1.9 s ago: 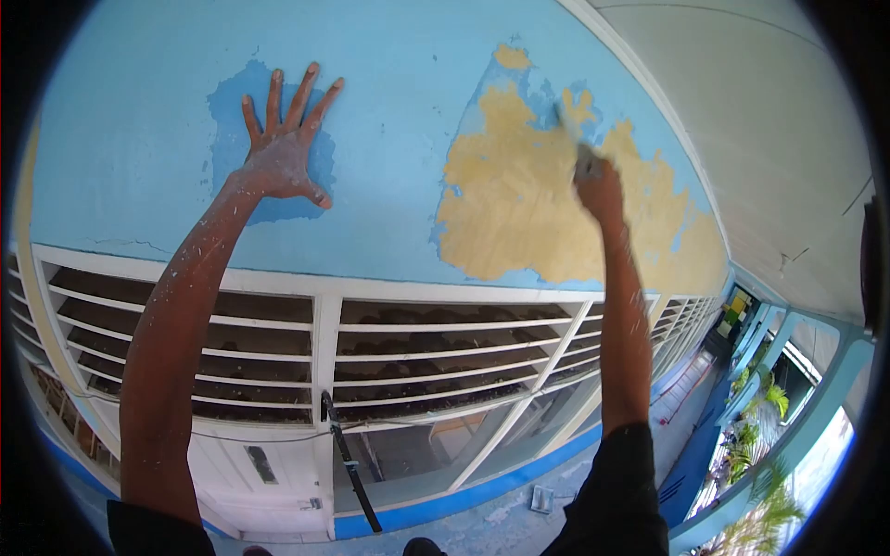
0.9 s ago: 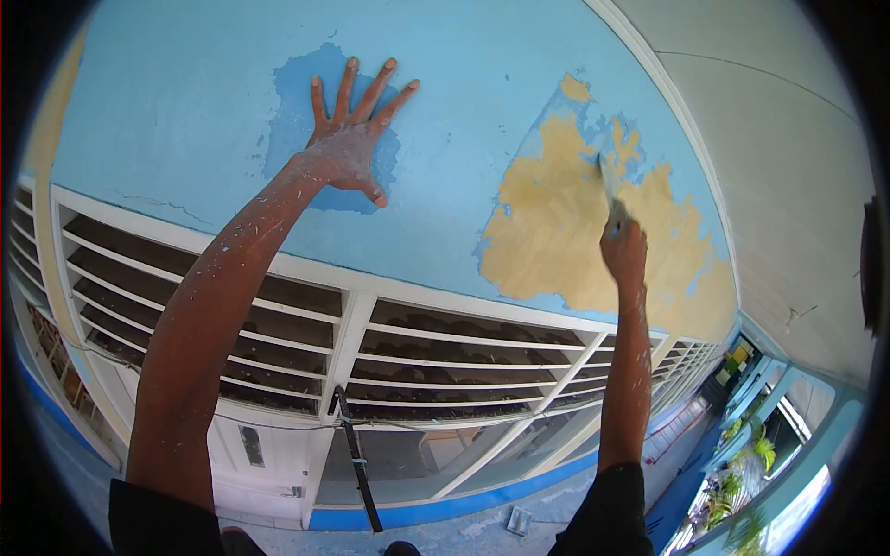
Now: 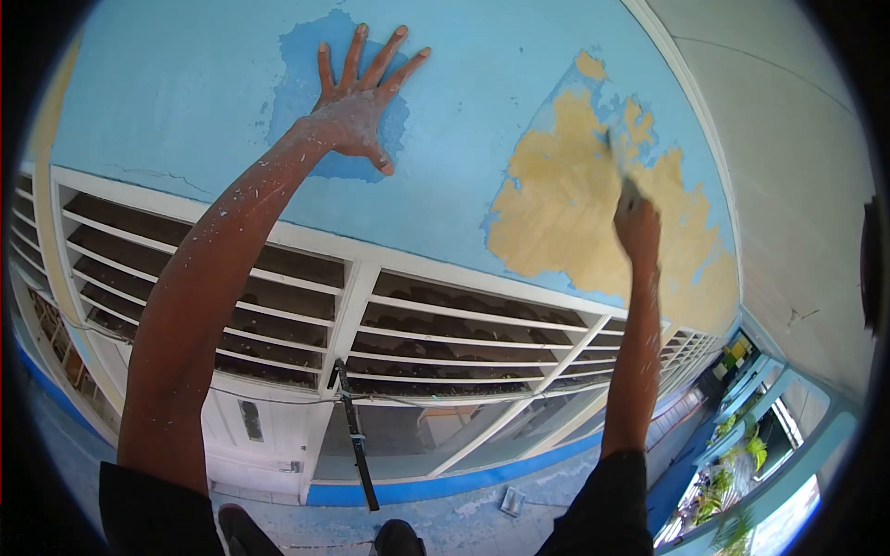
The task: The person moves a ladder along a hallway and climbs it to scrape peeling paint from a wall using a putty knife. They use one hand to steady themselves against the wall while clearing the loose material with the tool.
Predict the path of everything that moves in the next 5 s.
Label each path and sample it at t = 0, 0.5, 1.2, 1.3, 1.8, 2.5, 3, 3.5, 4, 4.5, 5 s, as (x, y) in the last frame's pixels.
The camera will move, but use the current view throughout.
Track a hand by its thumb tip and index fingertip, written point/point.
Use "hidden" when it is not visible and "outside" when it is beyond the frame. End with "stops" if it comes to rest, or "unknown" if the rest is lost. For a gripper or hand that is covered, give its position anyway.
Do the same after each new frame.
metal putty knife: (620, 170) (612, 177) (641, 131) (637, 140) (637, 156) (664, 155) (666, 165) (666, 167) (674, 144) (678, 162) (679, 161)
right hand: (627, 186)/(628, 185) (617, 194)/(620, 186) (639, 149)/(640, 153) (637, 155)/(639, 162) (649, 167)/(648, 168) (663, 169)/(659, 174) (665, 178)/(659, 186) (667, 183)/(663, 186) (674, 156)/(670, 163) (674, 173)/(670, 184) (670, 170)/(671, 178)

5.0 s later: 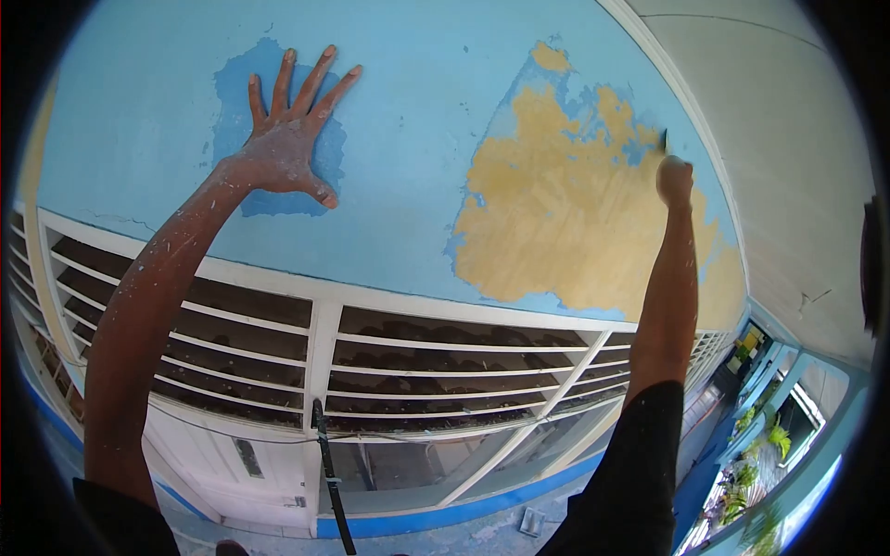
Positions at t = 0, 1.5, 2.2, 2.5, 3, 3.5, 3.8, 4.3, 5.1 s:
metal putty knife: (667, 154) (637, 194) (660, 164) (636, 182) (643, 170) (650, 144) (640, 160) (656, 133) (673, 148)
left hand: (322, 217)/(351, 77) (325, 220)/(350, 81) (318, 221)/(352, 78) (316, 219)/(351, 76) (334, 196)/(357, 73) (477, 15)/outside unknown
right hand: (658, 166)/(661, 174) (648, 207)/(647, 206) (659, 176)/(655, 183) (641, 195)/(640, 191) (645, 188)/(645, 188) (653, 165)/(652, 157) (646, 178)/(644, 177) (652, 149)/(653, 151) (671, 158)/(668, 166)

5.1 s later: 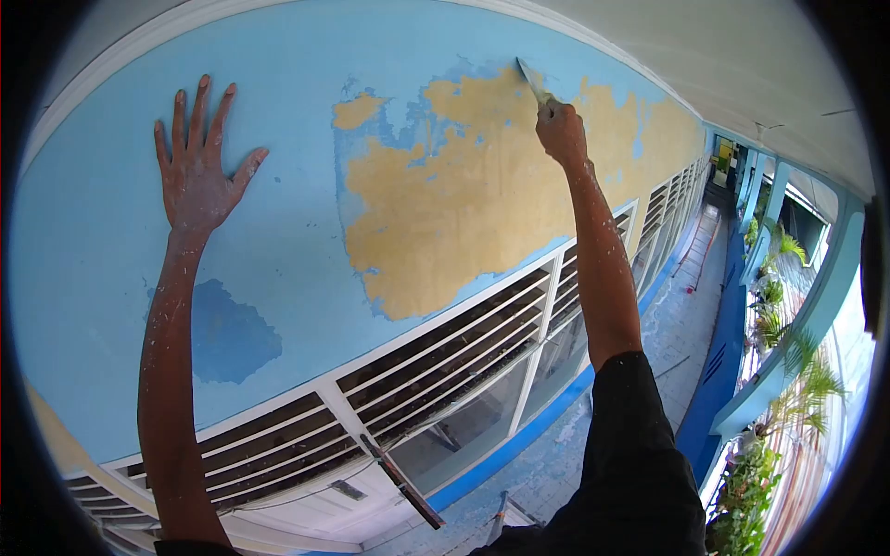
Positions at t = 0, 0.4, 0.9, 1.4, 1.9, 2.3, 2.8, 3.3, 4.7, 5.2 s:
metal putty knife: (538, 92) (541, 97) (535, 110) (543, 109) (539, 80) (527, 77) (494, 77) (493, 118) (511, 89) (479, 124)
right hand: (539, 107)/(540, 111) (547, 113)/(546, 109) (545, 119)/(543, 112) (554, 126)/(552, 113) (547, 100)/(543, 87) (533, 99)/(531, 94) (499, 98)/(500, 90) (505, 133)/(503, 118) (524, 115)/(521, 98) (494, 146)/(490, 125)

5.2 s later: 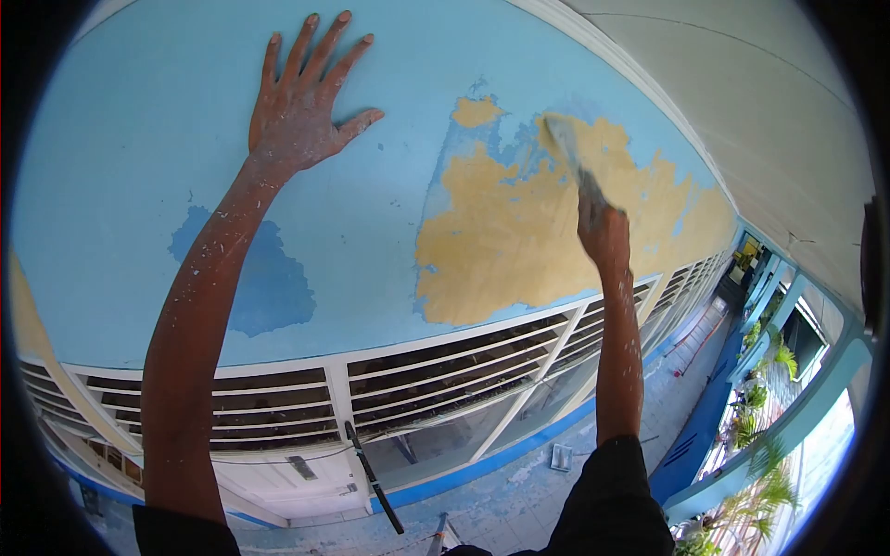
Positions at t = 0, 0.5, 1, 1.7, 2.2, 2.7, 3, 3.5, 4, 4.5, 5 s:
metal putty knife: (577, 167) (577, 180) (553, 168) (534, 219) (550, 225) (574, 200) (578, 204) (591, 214) (553, 249) (587, 213) (578, 216)
right hand: (585, 192)/(585, 171) (585, 201)/(588, 180) (558, 203)/(561, 180) (540, 237)/(545, 217) (552, 246)/(556, 230) (573, 225)/(574, 212) (576, 226)/(577, 220) (587, 234)/(587, 227) (556, 272)/(562, 252) (576, 236)/(578, 226) (579, 233)/(584, 219)

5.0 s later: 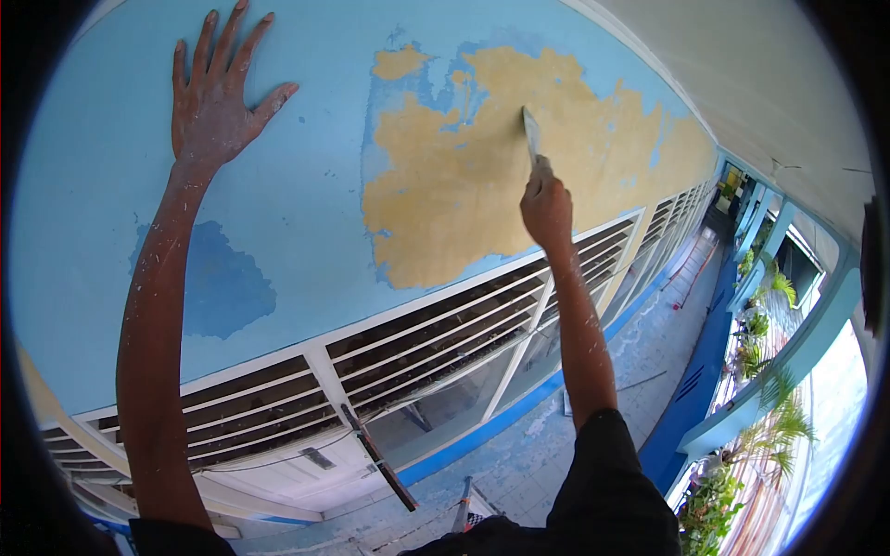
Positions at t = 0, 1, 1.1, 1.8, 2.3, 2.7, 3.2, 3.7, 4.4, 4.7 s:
metal putty knife: (535, 153) (497, 212) (516, 171) (532, 173) (566, 115) (573, 110) (575, 117) (568, 179) (486, 171) (468, 195)
right hand: (539, 170)/(543, 156) (505, 248)/(509, 221) (515, 206)/(520, 181) (542, 190)/(541, 174) (566, 135)/(565, 128) (580, 131)/(575, 123) (581, 130)/(577, 126) (563, 198)/(558, 196) (489, 211)/(498, 183) (477, 222)/(483, 194)

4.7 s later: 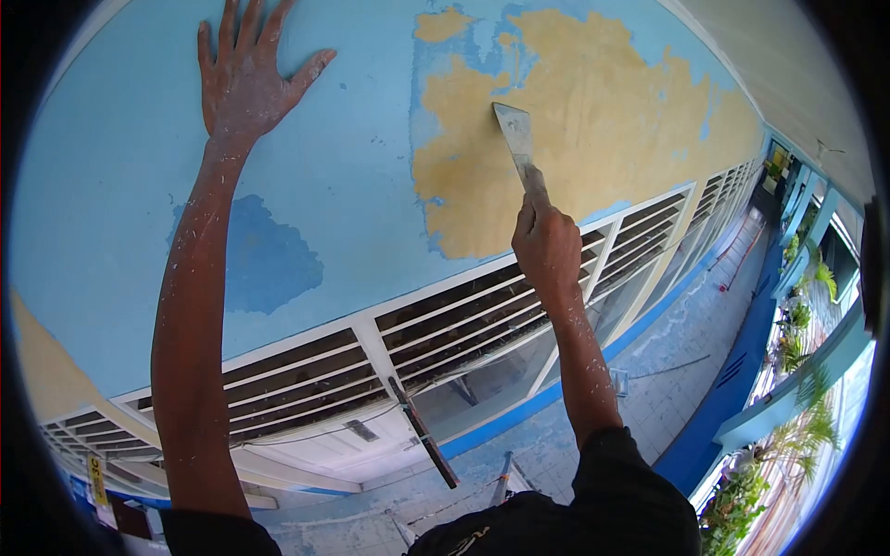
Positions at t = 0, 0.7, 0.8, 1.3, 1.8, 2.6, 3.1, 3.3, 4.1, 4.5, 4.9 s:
metal putty knife: (524, 161) (522, 147) (524, 150) (535, 118) (514, 149) (512, 129) (539, 119) (542, 111) (540, 155) (509, 149) (494, 128)
right hand: (535, 190)/(540, 161) (528, 179)/(532, 144) (530, 183)/(533, 151) (544, 156)/(547, 124) (526, 182)/(530, 148) (523, 156)/(528, 126) (546, 147)/(548, 119) (552, 146)/(551, 121) (549, 191)/(554, 157) (520, 185)/(525, 146) (512, 161)/(511, 124)

